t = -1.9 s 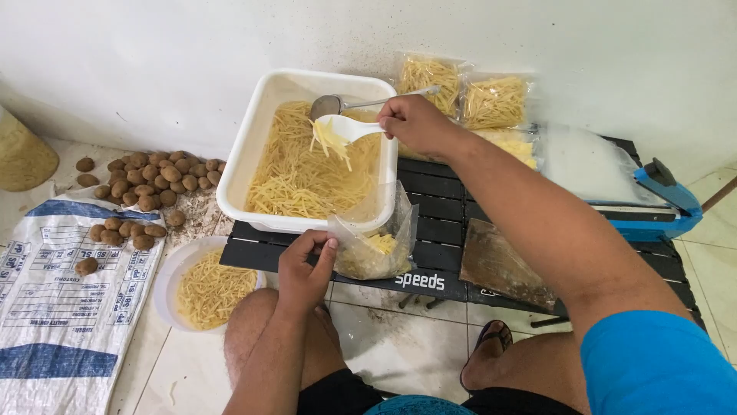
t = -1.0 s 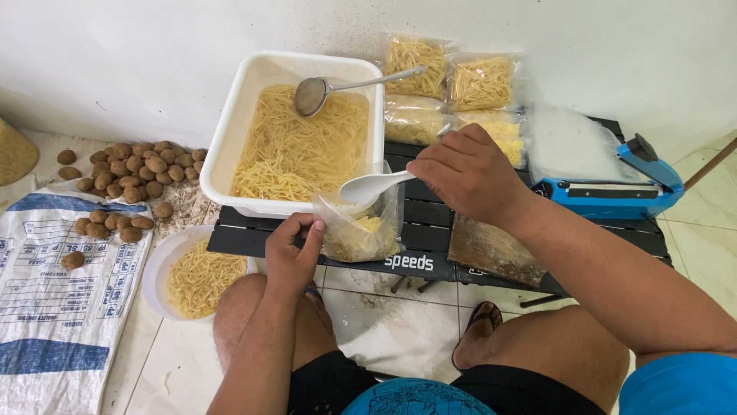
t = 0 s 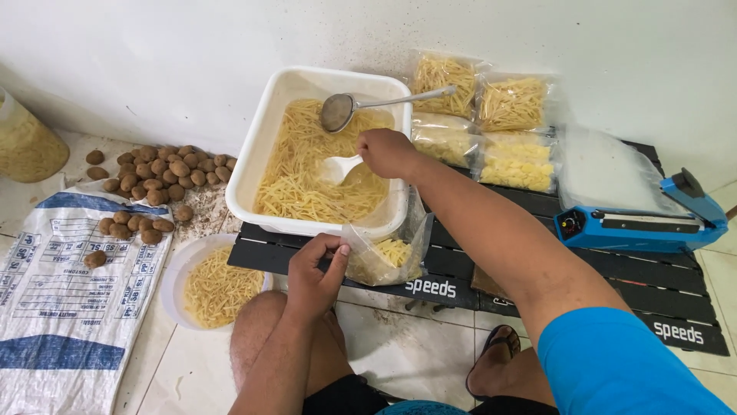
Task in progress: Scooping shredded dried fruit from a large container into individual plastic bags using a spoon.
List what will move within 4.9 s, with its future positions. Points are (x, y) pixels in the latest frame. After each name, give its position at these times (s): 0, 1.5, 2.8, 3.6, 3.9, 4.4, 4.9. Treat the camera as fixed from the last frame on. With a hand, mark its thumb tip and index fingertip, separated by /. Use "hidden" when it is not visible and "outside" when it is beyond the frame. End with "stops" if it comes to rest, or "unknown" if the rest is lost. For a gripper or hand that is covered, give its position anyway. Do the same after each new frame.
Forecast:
white plastic spoon: (346, 165) (404, 148) (334, 148) (418, 211) (419, 198) (374, 152) (337, 170)
right hand: (363, 149)/(363, 158) (436, 138)/(435, 140) (363, 139)/(362, 147) (452, 195)/(452, 197) (452, 187)/(456, 186) (389, 134)/(386, 138) (348, 159)/(350, 166)

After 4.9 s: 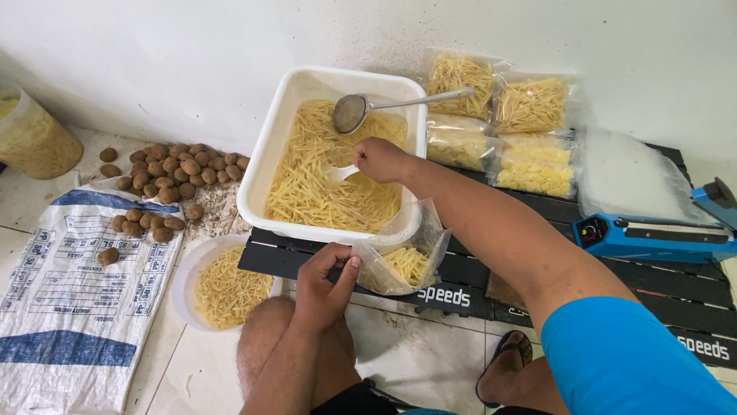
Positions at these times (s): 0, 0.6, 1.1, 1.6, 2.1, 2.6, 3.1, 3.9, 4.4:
white plastic spoon: (347, 172) (332, 154) (376, 155) (424, 207) (419, 217) (396, 151) (346, 170) (355, 153) (420, 197)
right hand: (358, 161)/(360, 168) (363, 147)/(360, 154) (414, 147)/(411, 158) (465, 193)/(461, 206) (460, 208)/(459, 203) (413, 134)/(416, 139) (359, 158)/(363, 164) (388, 144)/(389, 153) (461, 186)/(456, 196)

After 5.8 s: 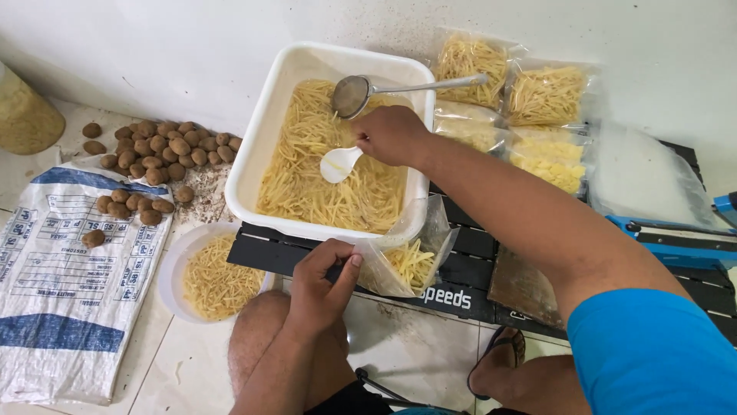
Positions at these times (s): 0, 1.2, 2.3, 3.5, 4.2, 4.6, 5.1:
white plastic spoon: (348, 158) (337, 172) (373, 201) (430, 193) (428, 229) (428, 234) (398, 190)
right hand: (362, 139)/(371, 143) (348, 162)/(352, 165) (392, 187)/(398, 190) (471, 177)/(471, 190) (462, 226)/(470, 220) (441, 220)/(458, 214) (413, 171)/(420, 174)

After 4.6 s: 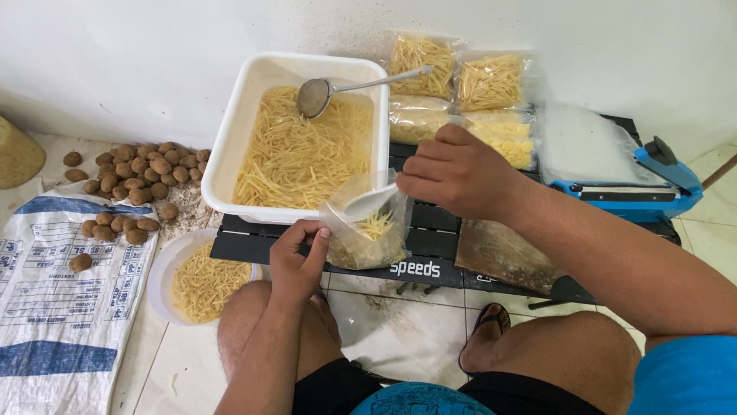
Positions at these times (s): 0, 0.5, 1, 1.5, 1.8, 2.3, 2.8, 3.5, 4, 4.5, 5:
white plastic spoon: (381, 197) (363, 174) (351, 186) (274, 184) (302, 159) (357, 185) (367, 207) (386, 206) stops
open clear plastic bag of yellow shreds: (366, 228) (368, 231) (367, 232) (367, 235) (364, 235) (363, 231) (366, 237) (369, 232) (423, 245) (466, 242) (512, 177)
left hand: (325, 231)/(330, 230) (326, 236)/(332, 238) (329, 239)/(332, 241) (325, 241)/(328, 246) (322, 240)/(327, 242) (323, 240)/(326, 242) (325, 241)/(328, 246) (325, 235)/(331, 239) (376, 243)/(382, 243) (403, 230)/(408, 228) (478, 153)/(482, 164)
right hand: (392, 184)/(407, 178) (374, 156)/(382, 157) (366, 177)/(368, 175) (285, 171)/(294, 170) (312, 147)/(322, 150) (370, 178)/(376, 171) (383, 207)/(365, 200) (410, 220)/(404, 224) (472, 237)/(469, 239) (556, 208)/(543, 214) (498, 256)/(447, 207)

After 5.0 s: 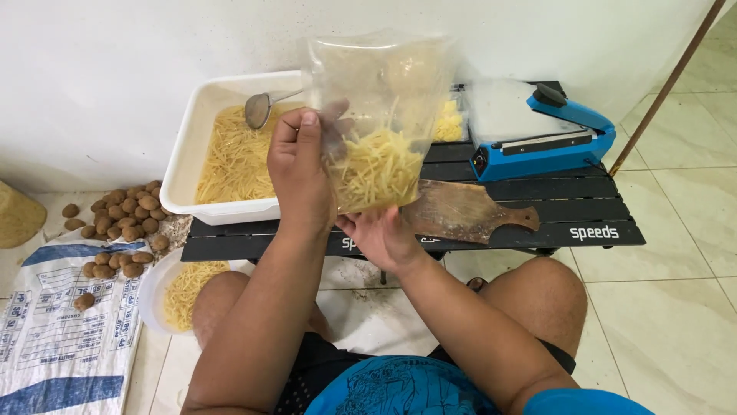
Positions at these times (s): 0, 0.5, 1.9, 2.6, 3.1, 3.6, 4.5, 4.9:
open clear plastic bag of yellow shreds: (374, 133) (353, 129) (343, 142) (351, 170) (370, 159) (371, 151) (368, 103) (359, 111)
left hand: (305, 108)/(316, 118) (290, 142)/(294, 133) (330, 226)/(293, 187) (250, 173)/(242, 149) (320, 236)/(322, 230) (329, 209)/(326, 184) (367, 240)/(377, 232) (366, 238)/(376, 233)
right hand: (398, 207)/(357, 178) (395, 159)/(372, 144) (395, 165)/(362, 149) (387, 185)/(365, 172) (396, 177)/(402, 156) (394, 169)/(407, 147) (390, 108)/(397, 93) (380, 109)/(386, 93)

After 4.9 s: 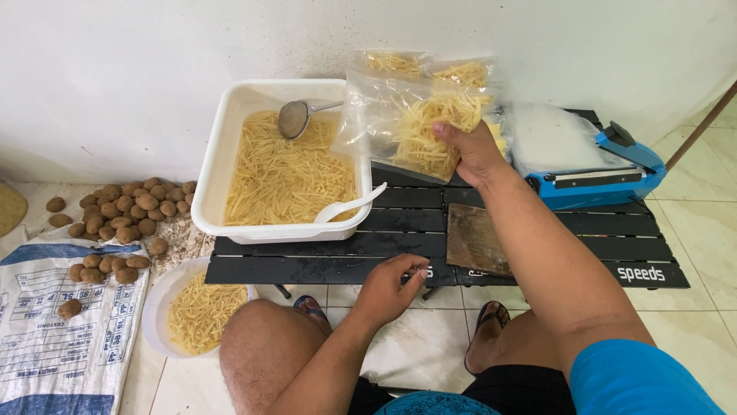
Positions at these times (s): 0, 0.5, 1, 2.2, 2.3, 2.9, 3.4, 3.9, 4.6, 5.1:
open clear plastic bag of yellow shreds: (412, 127) (408, 126) (410, 124) (406, 117) (407, 117) (407, 113) (407, 110) (409, 108) (418, 100) (417, 100)
right hand: (438, 128)/(442, 110) (429, 128)/(435, 105) (426, 127)/(430, 102) (426, 121)/(429, 93) (427, 121)/(430, 93) (434, 115)/(434, 92) (432, 112)/(435, 85) (434, 110)/(437, 82) (448, 102)/(447, 80) (447, 102)/(446, 80)

